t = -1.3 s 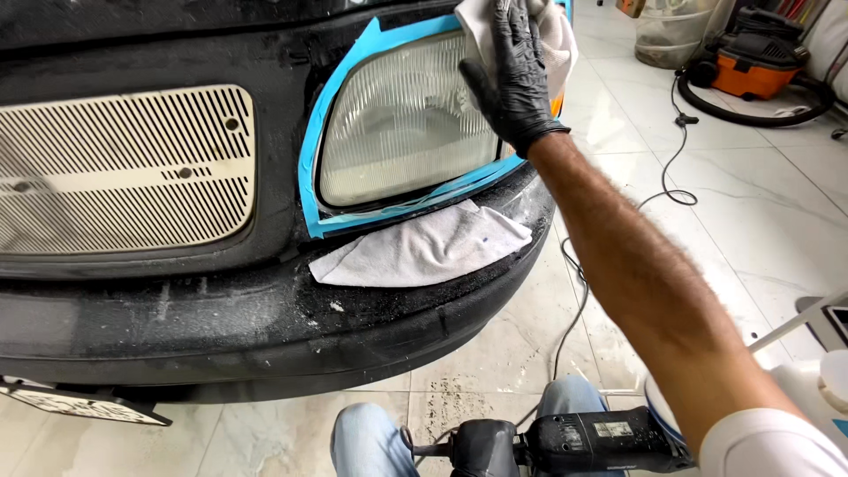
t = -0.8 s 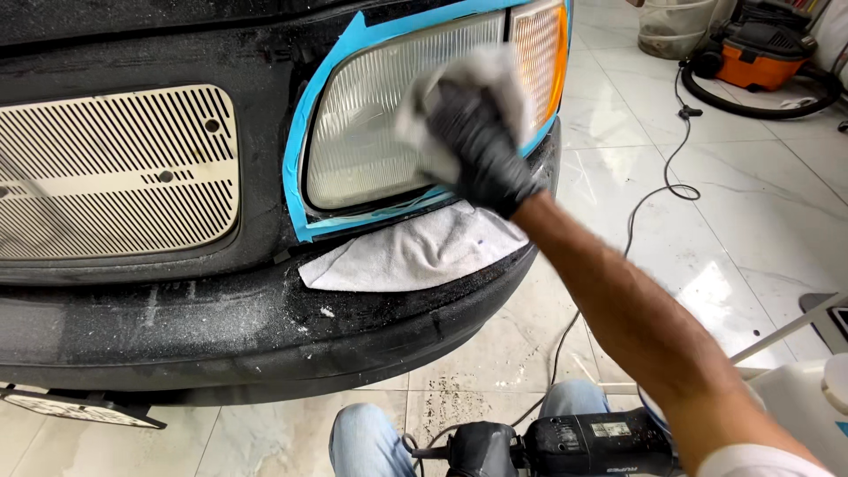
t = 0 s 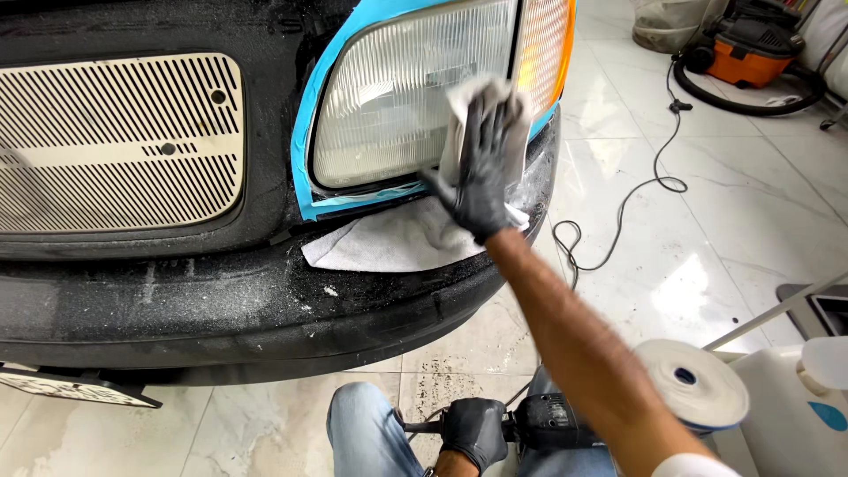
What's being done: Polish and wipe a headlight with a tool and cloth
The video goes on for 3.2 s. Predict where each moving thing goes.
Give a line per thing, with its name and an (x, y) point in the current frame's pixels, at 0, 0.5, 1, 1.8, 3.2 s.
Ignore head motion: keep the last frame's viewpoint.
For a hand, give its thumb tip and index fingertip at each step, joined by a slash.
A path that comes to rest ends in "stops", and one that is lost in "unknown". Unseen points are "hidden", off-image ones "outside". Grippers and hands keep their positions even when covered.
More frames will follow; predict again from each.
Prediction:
white wiping cloth: (485, 122) (458, 109) (431, 68) (433, 140) (480, 160)
black rotary polisher with wool pad: (572, 421) (568, 423) (592, 419) (596, 418) (542, 424)
right hand: (418, 170)/(479, 94) (364, 166)/(409, 84) (341, 157)/(353, 74) (398, 231)/(382, 176) (393, 210)/(449, 152)

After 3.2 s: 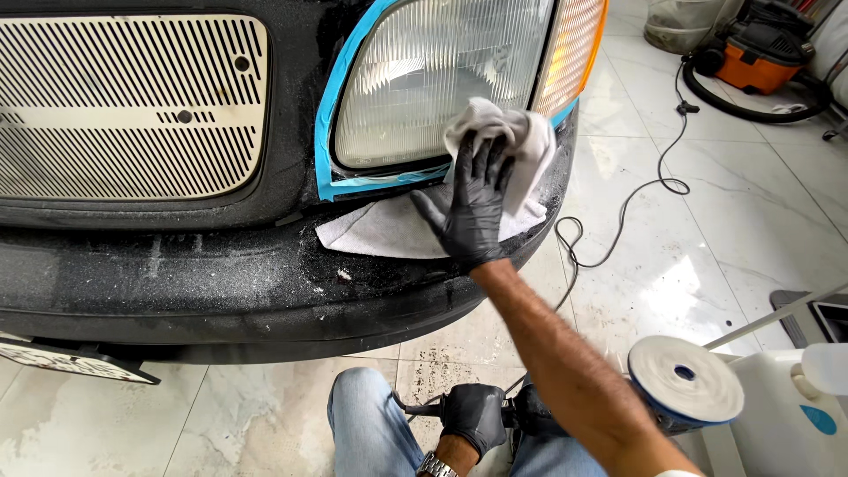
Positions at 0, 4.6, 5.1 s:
white wiping cloth: (507, 143) (655, 155) outside
black rotary polisher with wool pad: (546, 413) (611, 422) (605, 416)
left hand: (494, 423)/(496, 413) (511, 427)/(513, 419) (500, 430)/(504, 424)
right hand: (413, 191)/(476, 133) (662, 156)/(653, 147) outside

